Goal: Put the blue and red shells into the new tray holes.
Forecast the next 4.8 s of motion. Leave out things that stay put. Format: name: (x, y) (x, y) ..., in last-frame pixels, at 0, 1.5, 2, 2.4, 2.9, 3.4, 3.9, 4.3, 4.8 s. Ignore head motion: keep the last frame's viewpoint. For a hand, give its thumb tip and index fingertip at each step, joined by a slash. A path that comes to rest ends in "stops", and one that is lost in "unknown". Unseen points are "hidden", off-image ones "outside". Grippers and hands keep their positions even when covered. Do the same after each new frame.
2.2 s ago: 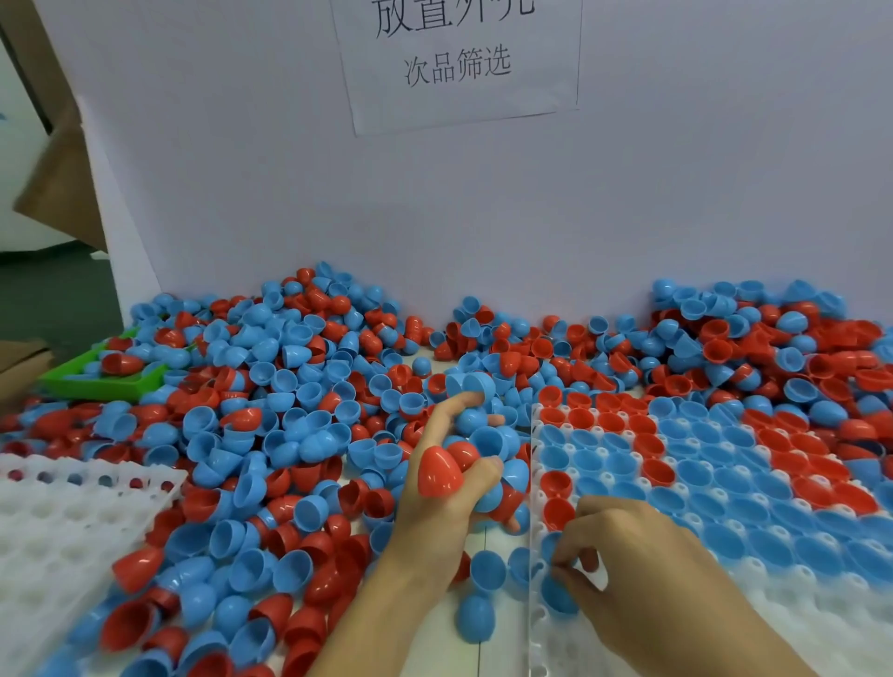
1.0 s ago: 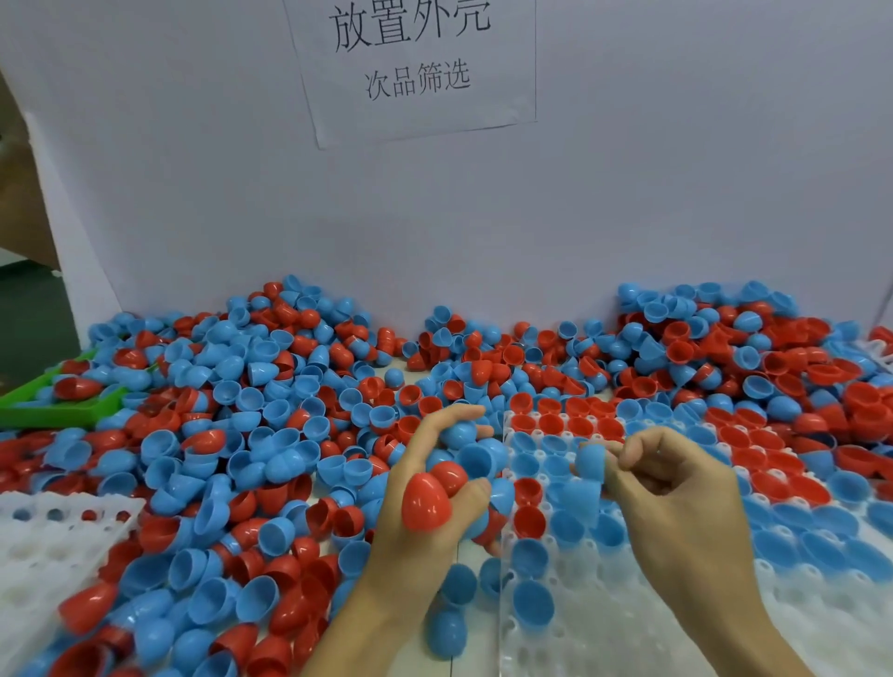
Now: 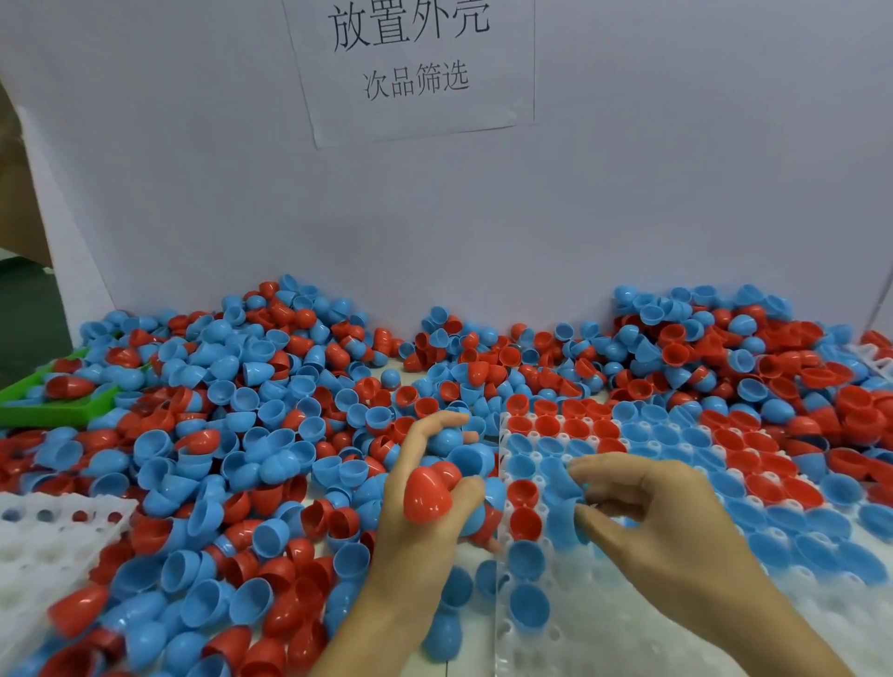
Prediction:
handful of blue and red shells: (463, 475) (469, 504) (462, 480) (476, 492) (468, 484) (448, 478) (447, 482) stops
blue hinged shell: (562, 503) (576, 594) stops
red hinged shell: (431, 490) (499, 500) (555, 476) (543, 482) (524, 519) (489, 510) (568, 469) (605, 557) (618, 597)
left hand: (489, 483)/(473, 421) (537, 508)/(507, 436) (500, 490)/(493, 438) (526, 501)/(519, 458) (512, 492)/(503, 448) (507, 469)/(480, 437) (475, 480)/(464, 440) stops
right hand: (566, 517)/(556, 493) (475, 528)/(472, 483) (579, 438)/(560, 459) (559, 470)/(543, 488) (511, 507)/(534, 508) (505, 521)/(502, 505) (571, 481)/(556, 462) (595, 556)/(607, 559) (595, 605)/(605, 590)

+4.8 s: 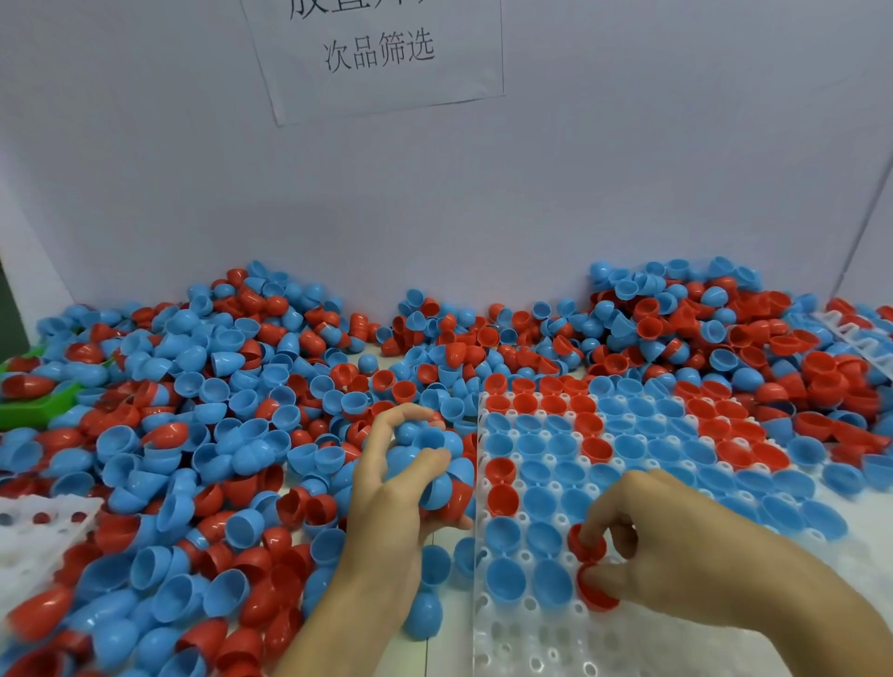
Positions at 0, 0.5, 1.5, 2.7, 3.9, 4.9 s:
handful of blue and red shells: (427, 466) (457, 482) (451, 476) (449, 473) (452, 475) (466, 484)
blue hinged shell: hidden (484, 460) (510, 471) (512, 427) (554, 453) (640, 596)
left hand: (452, 453)/(440, 422) (505, 486)/(496, 426) (498, 471)/(492, 427) (476, 447)/(466, 416) (479, 456)/(473, 422) (485, 452)/(482, 420)
right hand: (571, 574)/(581, 559) (489, 463)/(486, 456) (538, 456)/(522, 454) (534, 442)/(527, 425) (557, 459)/(555, 453) (544, 451)/(530, 444)

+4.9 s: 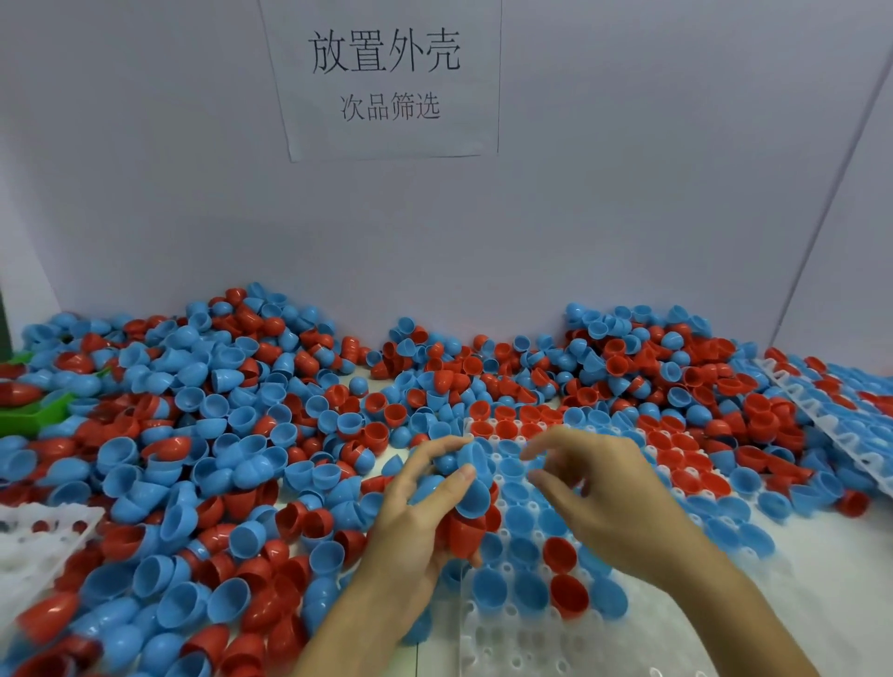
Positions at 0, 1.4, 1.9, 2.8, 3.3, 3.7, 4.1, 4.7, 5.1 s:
handful of blue and red shells: (460, 500) (455, 512) (457, 509) (456, 506) (456, 503) (452, 511) (455, 516) (437, 514) (399, 480)
blue hinged shell: (474, 480) (502, 468) (646, 550) (640, 585) (648, 590) stops
blue hinged shell: hidden hidden hidden hidden (461, 469) (461, 453) (491, 456) (485, 479) (492, 470)
blue hinged shell: hidden hidden hidden hidden hidden hidden hidden (453, 471) (393, 444)
left hand: (478, 472)/(475, 444) (484, 456)/(482, 451) (470, 469)/(477, 456) (461, 466)/(475, 452) (464, 474)/(473, 441) (468, 474)/(460, 413) (486, 464)/(472, 433) (462, 454)/(469, 450) (382, 431)/(398, 441)
right hand: (527, 473)/(516, 466) (504, 478)/(495, 454) (636, 541)/(628, 543) (614, 556)/(616, 565) (574, 495)/(561, 487) (469, 467)/(462, 442) (517, 443)/(489, 448) (497, 466)/(480, 469) (518, 456)/(506, 449)

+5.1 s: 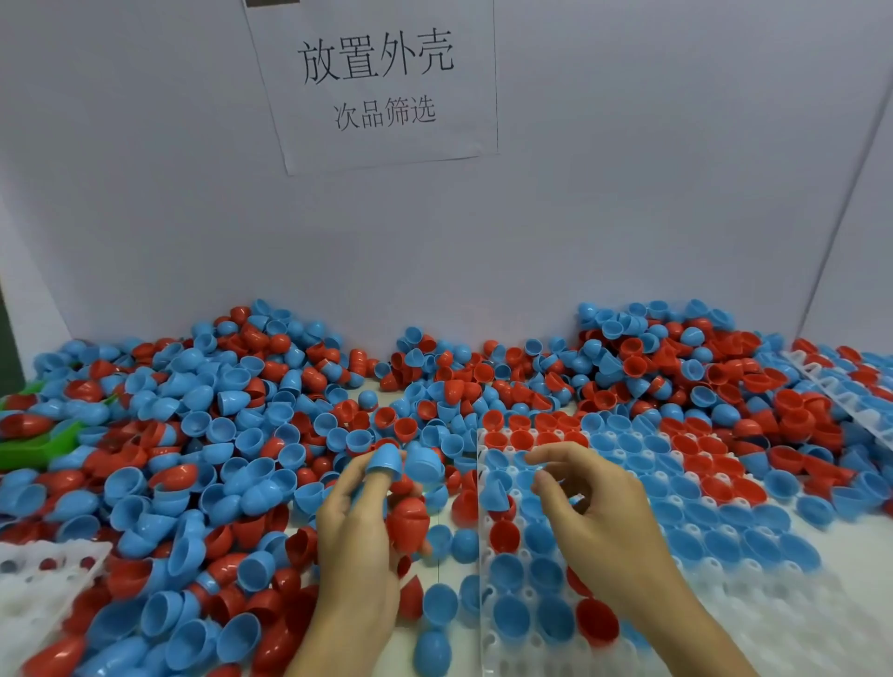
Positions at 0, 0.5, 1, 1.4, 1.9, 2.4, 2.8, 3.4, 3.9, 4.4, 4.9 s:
handful of blue and red shells: (410, 503) (405, 502) (399, 499) (405, 513) (429, 528) (447, 546) (448, 540) (455, 544) (449, 532) stops
blue hinged shell: (508, 489) (488, 477) (393, 337) hidden hidden hidden hidden hidden hidden hidden hidden
blue hinged shell: (402, 465) (399, 465) (401, 464) (414, 472) (487, 467) (496, 478) (478, 468) (573, 489) (723, 611) stops
left hand: (390, 451)/(407, 462) (389, 448)/(404, 450) (392, 450)/(402, 453) (406, 457)/(420, 459) (488, 490)/(467, 468) (482, 471)/(488, 472) (468, 478)/(476, 472) (491, 478)/(488, 471) (464, 496)/(458, 470) (466, 508)/(463, 468) (481, 511)/(470, 459)
right hand: (534, 472)/(522, 466) (460, 476)/(461, 455) (414, 383)/(409, 315) (403, 490)/(396, 443) (508, 458)/(507, 452) (515, 458)/(504, 443) (478, 491)/(480, 461) (583, 494)/(568, 479) (713, 609)/(694, 597) (703, 583)/(672, 562) (473, 477)/(461, 464)

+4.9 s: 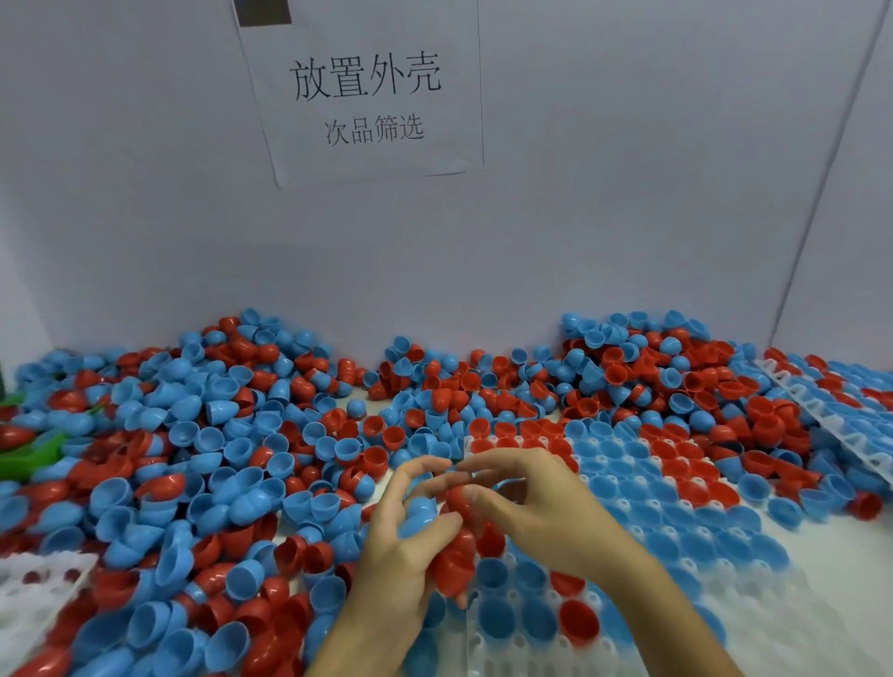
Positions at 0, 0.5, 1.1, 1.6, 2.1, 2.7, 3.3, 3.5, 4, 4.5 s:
handful of blue and red shells: (441, 536) (440, 544) (428, 541) (441, 575) (448, 578) (438, 529) (448, 529) (446, 523) (429, 523) hidden
red hinged shell: (460, 503) (480, 498) (466, 503) (468, 487) (477, 493) (726, 560) (730, 612) stops
red hinged shell: hidden (459, 565) (442, 563) (446, 580) (451, 588) (463, 550) (473, 549) (473, 540) (458, 534) (496, 479)
left hand: (467, 516)/(456, 466) (481, 504)/(467, 464) (457, 493)/(464, 481) (465, 482)/(484, 503) (475, 487)/(493, 515) (459, 505)/(451, 493) (459, 505)/(461, 494) (469, 518)/(462, 493) (468, 510)/(459, 480) (467, 507)/(471, 493)
right hand: (459, 483)/(448, 471) (491, 490)/(486, 453) (475, 523)/(465, 488) (471, 510)/(458, 486) (480, 499)/(466, 484) (718, 557)/(701, 556) (723, 614)/(701, 600) (712, 571)/(683, 556) (446, 526)/(440, 493) (490, 491)/(501, 508)

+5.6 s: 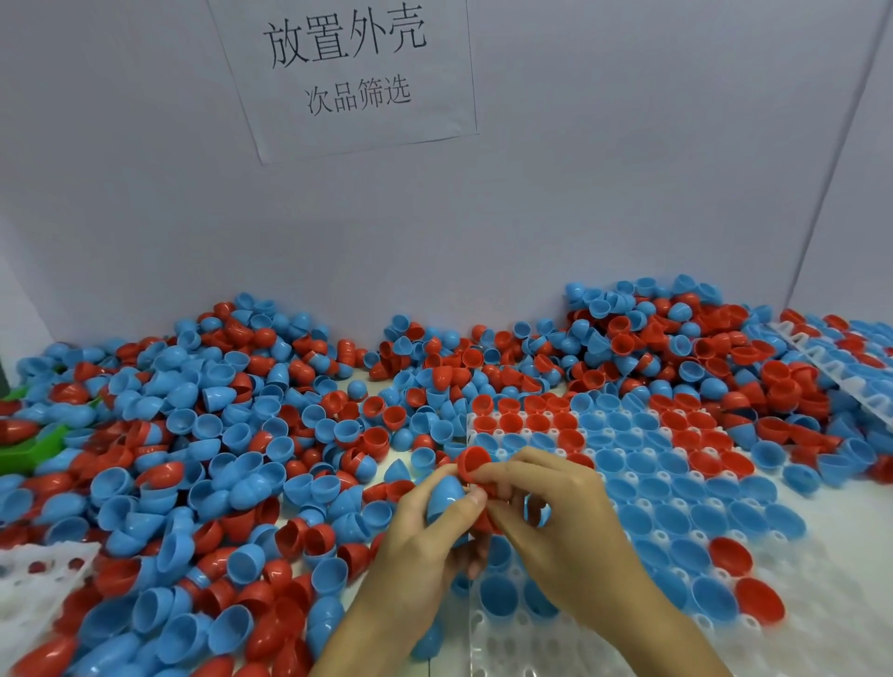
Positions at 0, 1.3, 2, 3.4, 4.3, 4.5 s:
red hinged shell: (479, 486) (801, 590) (793, 583) (793, 583) (793, 583) hidden
blue hinged shell: (445, 500) (454, 509) (442, 465) (490, 479) (528, 463) (637, 468)
left hand: (490, 496)/(501, 481) (483, 494)/(492, 477) (487, 479)/(442, 438) (496, 477)/(488, 443) (479, 481)/(477, 453) (474, 481)/(475, 453)
right hand: (481, 497)/(463, 477) (777, 582)/(740, 575) (464, 463)/(452, 458) (514, 464)/(508, 461) (536, 472)/(521, 450) (637, 478)/(619, 454)

